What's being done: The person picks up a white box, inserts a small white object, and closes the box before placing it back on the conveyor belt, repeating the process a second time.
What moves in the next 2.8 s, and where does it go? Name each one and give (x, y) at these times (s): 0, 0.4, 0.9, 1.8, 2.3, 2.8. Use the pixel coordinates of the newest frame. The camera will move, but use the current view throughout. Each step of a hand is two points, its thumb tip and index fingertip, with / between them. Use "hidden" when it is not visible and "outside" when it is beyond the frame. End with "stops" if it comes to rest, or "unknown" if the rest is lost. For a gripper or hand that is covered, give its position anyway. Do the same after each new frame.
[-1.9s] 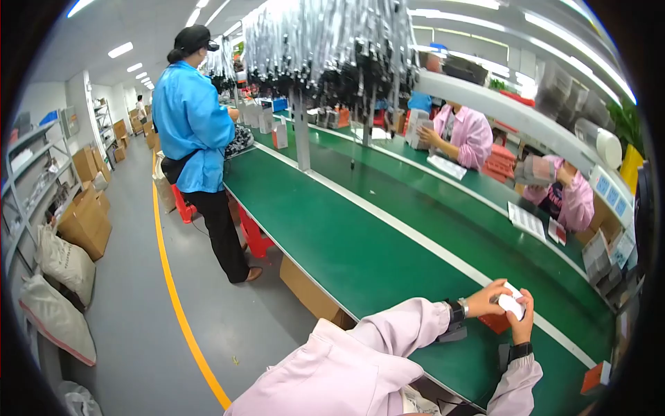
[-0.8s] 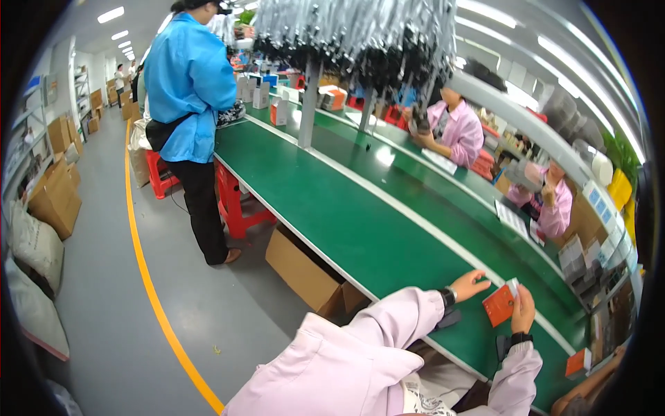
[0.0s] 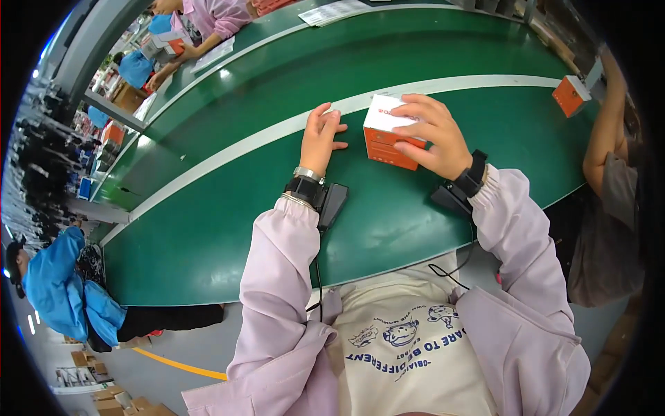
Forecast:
orange and white carton: (395, 132) (409, 124) (458, 78) stops
left hand: (337, 115)/(330, 107) (354, 124)/(349, 111) (357, 128)/(356, 115) (336, 125)/(331, 116) unknown
right hand: (406, 145)/(403, 127) (430, 148)/(443, 103) (514, 113)/(523, 107) (478, 121)/(475, 121) stops

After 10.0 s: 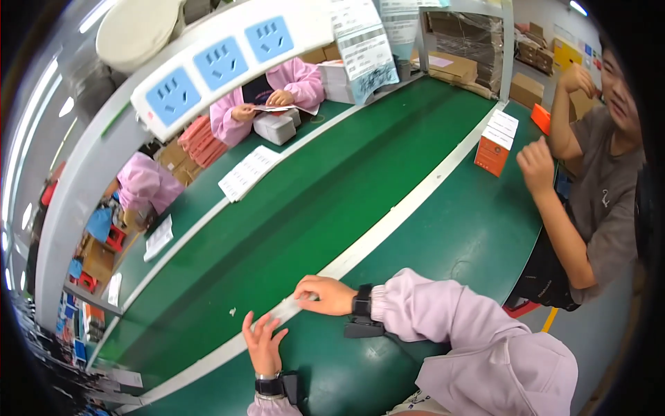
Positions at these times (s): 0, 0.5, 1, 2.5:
left hand: (265, 328)/(254, 317) (197, 367)/(198, 370) (201, 362)/(200, 363) (212, 352)/(214, 354)
right hand: (303, 302)/(303, 298) (305, 282)/(316, 283) (307, 290)/(313, 289) (307, 291)/(313, 289)

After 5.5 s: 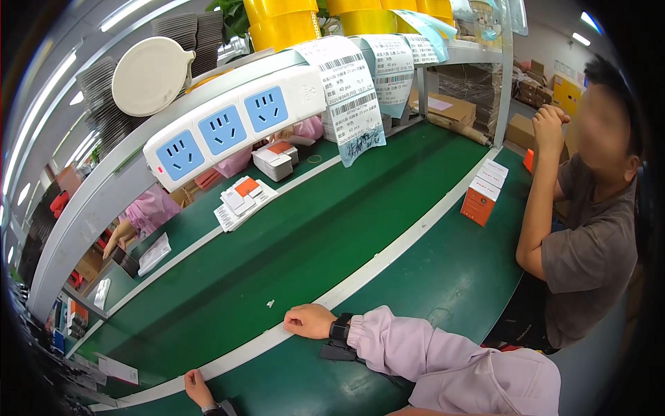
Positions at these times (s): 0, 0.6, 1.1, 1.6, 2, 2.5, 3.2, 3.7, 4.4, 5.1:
orange and white carton: (120, 370) (120, 370) (120, 370) (120, 370) (120, 370) (120, 370) (118, 370) (113, 367) (179, 383) (211, 374)
left hand: (194, 372)/(196, 373) (195, 371)/(196, 373) (195, 371)/(196, 373) (196, 371)/(196, 371) (199, 371)/(200, 373) (196, 367)/(198, 369) (144, 372)/(135, 377) (148, 361)/(135, 363) (213, 369)/(214, 359) (247, 370)/(237, 360)
right hand: (288, 326)/(293, 324) (290, 326)/(293, 325) (291, 326)/(294, 325) (289, 326)/(293, 325) (293, 326)/(296, 323) (299, 323)/(301, 320) (311, 316)/(314, 316) (282, 329)/(283, 329) (249, 387)/(248, 363) (262, 376)/(259, 356)

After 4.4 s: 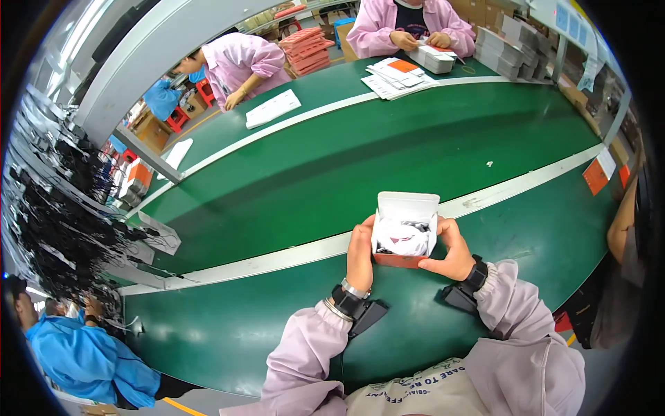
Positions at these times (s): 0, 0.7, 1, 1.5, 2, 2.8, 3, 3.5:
orange and white carton: (403, 237) (466, 224) (472, 228) (468, 231) (463, 234) (543, 171) stops
left hand: (374, 236)/(373, 225) (436, 239)/(436, 222) (441, 259)/(437, 233) (440, 260)/(431, 234) (434, 260)/(440, 255) (336, 215)/(339, 212) (348, 216)/(350, 214) (353, 219)/(355, 218)
right hand: (422, 263)/(433, 232) (453, 248)/(460, 222) (463, 250)/(477, 229) (455, 252)/(460, 230) (454, 263)/(454, 253) (544, 181)/(551, 170) (554, 179)/(563, 170) (504, 203)/(504, 202)

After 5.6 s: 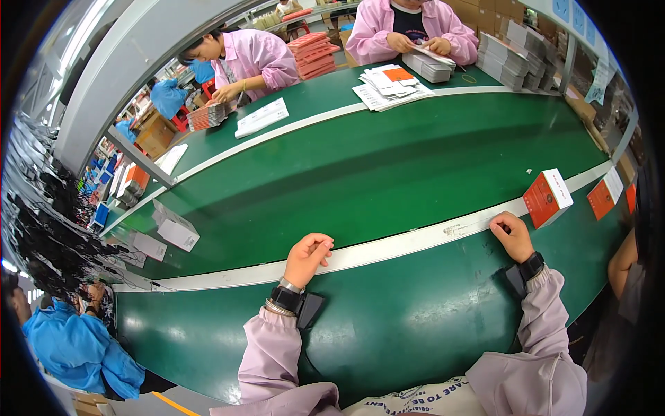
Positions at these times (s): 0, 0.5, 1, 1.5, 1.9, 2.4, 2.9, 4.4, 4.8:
left hand: (327, 242)/(330, 243) (317, 238)/(321, 237) (306, 235)/(306, 248) (297, 233)/(287, 251) (274, 250)/(266, 261) (237, 255)/(243, 269) (222, 258)/(227, 262) (232, 258)/(230, 263) unknown
right hand: (494, 227)/(495, 227) (490, 223)/(490, 222) (490, 225)/(490, 225) (496, 219)/(503, 225) (500, 213)/(509, 218) (523, 201)/(523, 210) (547, 198)/(542, 204) (536, 199)/(532, 204) (535, 199)/(532, 203)

